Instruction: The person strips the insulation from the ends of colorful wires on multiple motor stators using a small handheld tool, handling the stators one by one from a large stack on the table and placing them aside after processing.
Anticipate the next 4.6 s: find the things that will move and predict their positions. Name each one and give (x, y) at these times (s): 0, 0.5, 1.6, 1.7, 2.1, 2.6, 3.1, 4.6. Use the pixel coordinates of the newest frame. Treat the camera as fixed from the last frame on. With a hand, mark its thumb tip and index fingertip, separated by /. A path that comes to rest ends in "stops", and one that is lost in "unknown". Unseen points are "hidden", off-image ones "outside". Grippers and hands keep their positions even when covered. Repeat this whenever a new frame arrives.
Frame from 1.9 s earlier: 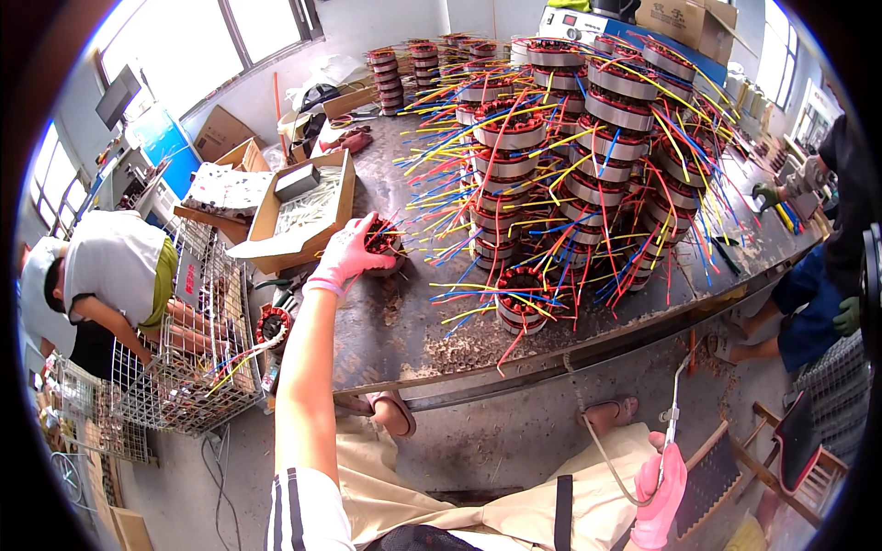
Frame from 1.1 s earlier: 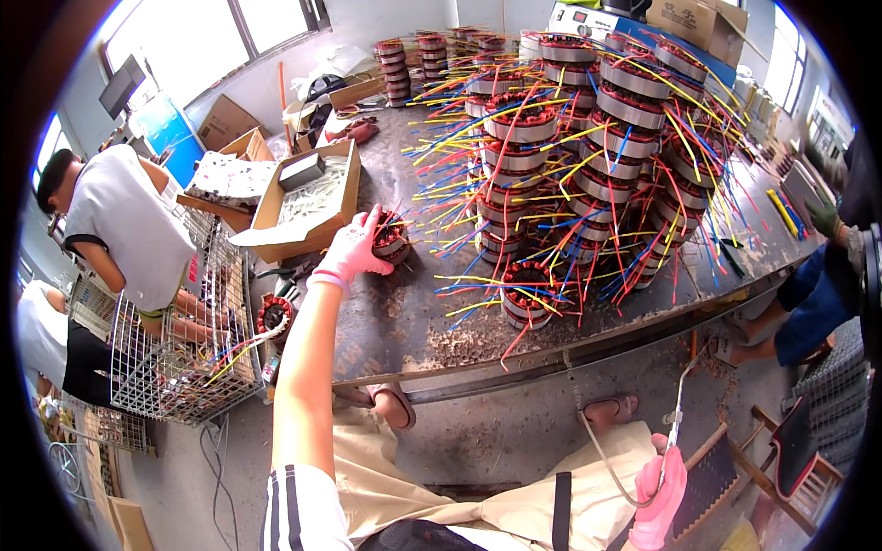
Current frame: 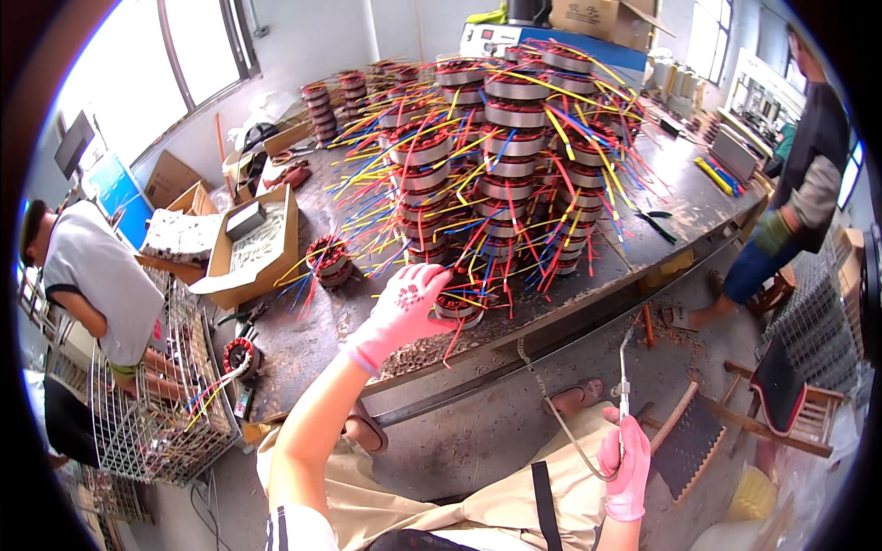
small handheld gas torch: (624, 402) (619, 403) (488, 435) (488, 433) (481, 432) (479, 432) (475, 439) (439, 442)
motor stator with colored wires: (456, 292) (455, 295) (356, 360) (357, 361) (362, 359) (365, 353) (363, 359) (363, 362)
left hand: (454, 327)/(450, 274) (468, 320)/(448, 253) (367, 397)/(353, 332) (362, 399)/(354, 336) (381, 389)/(356, 328) (384, 360)/(356, 323) (382, 380)/(351, 327) (366, 391)/(354, 331)
right hand: (635, 417)/(606, 415) (624, 425)/(598, 419) (497, 446)/(482, 457) (496, 444)/(481, 456) (490, 443)/(474, 455) (488, 444)/(475, 456) (483, 452)/(468, 456) (446, 455)/(434, 462)

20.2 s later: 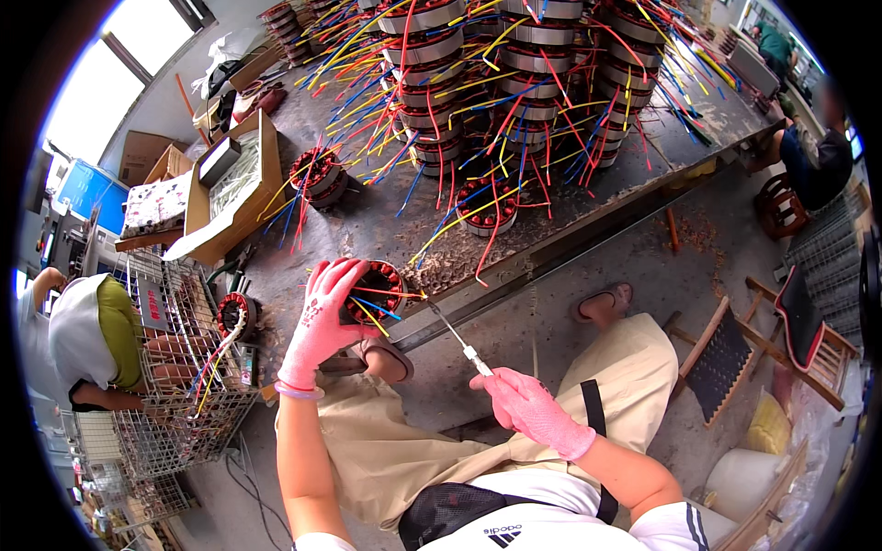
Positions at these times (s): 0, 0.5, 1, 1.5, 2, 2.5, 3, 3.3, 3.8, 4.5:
small handheld gas torch: (477, 360) (475, 359) (475, 360) (474, 359) (474, 359) (475, 359) (472, 358) (473, 358) (507, 355) (558, 335)
motor stator with colored wires: (373, 293) (372, 293) (371, 292) (370, 294) (370, 292) (371, 294) (369, 293) (370, 293) (360, 294) (306, 162)
left hand: (371, 336)/(366, 263) (370, 335)/(365, 263) (371, 334)/(365, 263) (372, 333)/(365, 264) (372, 332)/(365, 263) (372, 333)/(364, 264) (372, 333)/(364, 263) (371, 333)/(364, 264) (373, 328)/(343, 268) (322, 174)/(287, 156)
right hand: (488, 380)/(472, 388) (487, 382)/(472, 391) (485, 382)/(472, 393) (486, 382)/(472, 392) (486, 380)/(471, 390) (485, 380)/(471, 390) (484, 380)/(470, 390) (485, 380)/(471, 390) (520, 375)/(500, 381) (571, 354)/(546, 363)

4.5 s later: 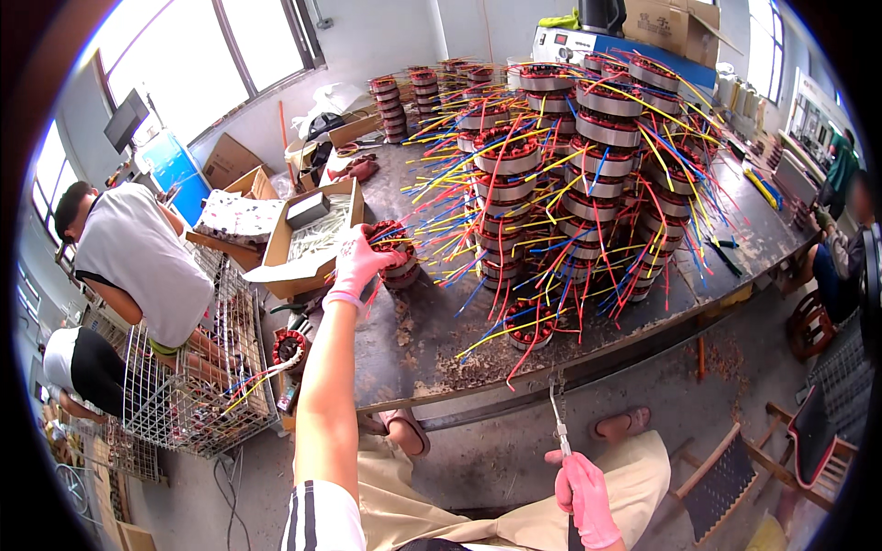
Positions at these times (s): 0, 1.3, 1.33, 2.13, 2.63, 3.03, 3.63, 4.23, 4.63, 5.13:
small handheld gas torch: (564, 439) (559, 440) (562, 439) (583, 443) (516, 450) (505, 450) (484, 459) stops
motor stator with colored wires: (529, 324) (529, 324) (529, 324) (512, 337) (398, 367) (403, 367) stops
left hand: (401, 258)/(373, 231) (398, 259)/(376, 225) (396, 259)/(375, 223) (524, 363)/(502, 298) (408, 400)/(399, 336) (437, 391)/(408, 332) (413, 398)/(400, 337) (410, 400)/(402, 338) (388, 400)/(394, 342) (410, 403)/(399, 340)
right hand: (570, 456)/(548, 461) (568, 458)/(546, 459) (568, 458)/(546, 459) (588, 463)/(566, 463) (523, 464)/(506, 468) (510, 466)/(496, 469) (490, 475)/(478, 478) stops

